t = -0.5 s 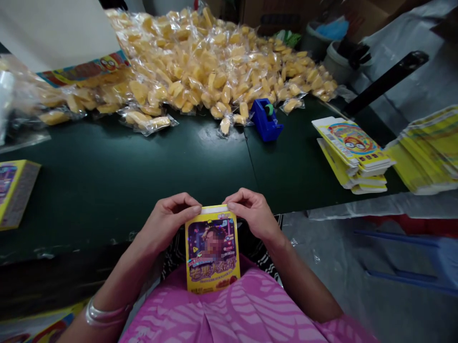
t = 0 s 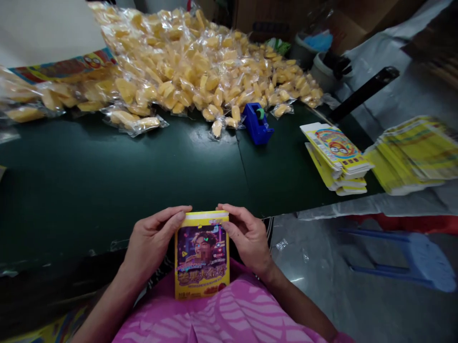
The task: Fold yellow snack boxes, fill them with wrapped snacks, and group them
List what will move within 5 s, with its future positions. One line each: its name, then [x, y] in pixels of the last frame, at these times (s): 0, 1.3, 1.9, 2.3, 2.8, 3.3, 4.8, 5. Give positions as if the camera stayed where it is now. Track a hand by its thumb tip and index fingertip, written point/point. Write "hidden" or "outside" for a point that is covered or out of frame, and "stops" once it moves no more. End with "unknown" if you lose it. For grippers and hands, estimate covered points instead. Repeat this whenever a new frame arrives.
yellow snack box: [203, 255] [199, 235] [185, 168] [191, 173] [192, 171] hidden [198, 158] [198, 155]
left hand: [191, 213]/[191, 211] [181, 192]/[186, 194] [183, 133]/[179, 133] [185, 137]/[184, 136] [184, 137]/[182, 135] unknown
right hand: [222, 221]/[220, 208] [220, 203]/[225, 202] [247, 128]/[241, 127] [262, 114]/[263, 120] [267, 126]/[264, 130] [267, 130]/[263, 133] [204, 154]/[208, 165] [201, 155]/[209, 165]

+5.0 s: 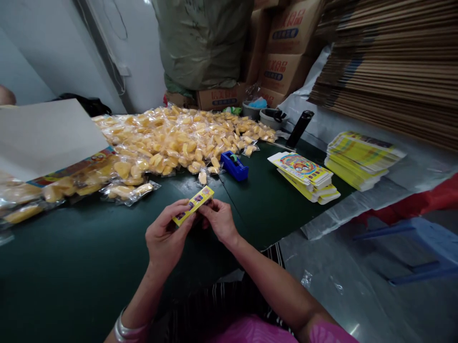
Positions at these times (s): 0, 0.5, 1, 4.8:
yellow snack box: [194, 208] [193, 213] [191, 225] hidden
left hand: [193, 216]/[189, 210] [186, 215]/[179, 209] [194, 219]/[185, 222] outside
right hand: [196, 207]/[204, 213] [209, 217]/[209, 196] [195, 234]/[198, 220] unknown

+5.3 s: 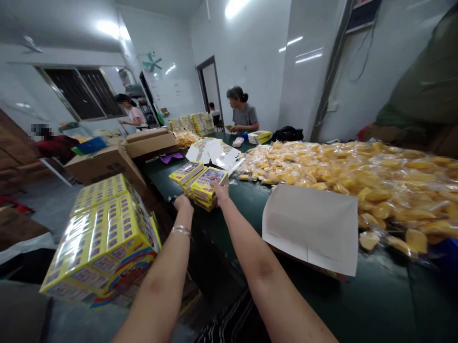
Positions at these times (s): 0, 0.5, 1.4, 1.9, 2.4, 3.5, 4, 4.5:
group of five yellow snack boxes: [211, 189] [214, 193] [229, 202] [230, 201] [232, 206] [228, 215] [336, 202] [348, 207]

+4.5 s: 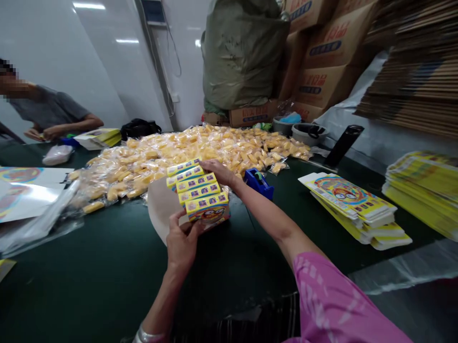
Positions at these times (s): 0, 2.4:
left hand: [200, 220]/[187, 213] [241, 235]/[241, 218]
right hand: [197, 162]/[202, 171] [240, 169]/[239, 170]

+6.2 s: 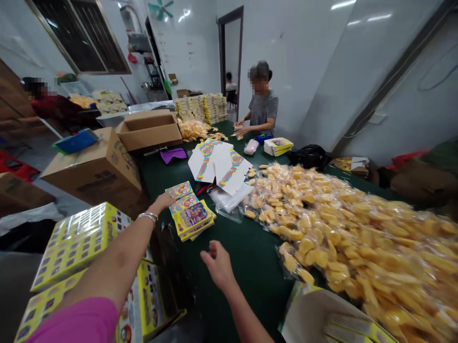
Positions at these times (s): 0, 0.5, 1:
stack of snack boxes with rainbow cartoon print: hidden [179, 199] [178, 190]
right hand: [203, 253]/[207, 243] [190, 195]/[195, 194] [187, 188]/[191, 188]

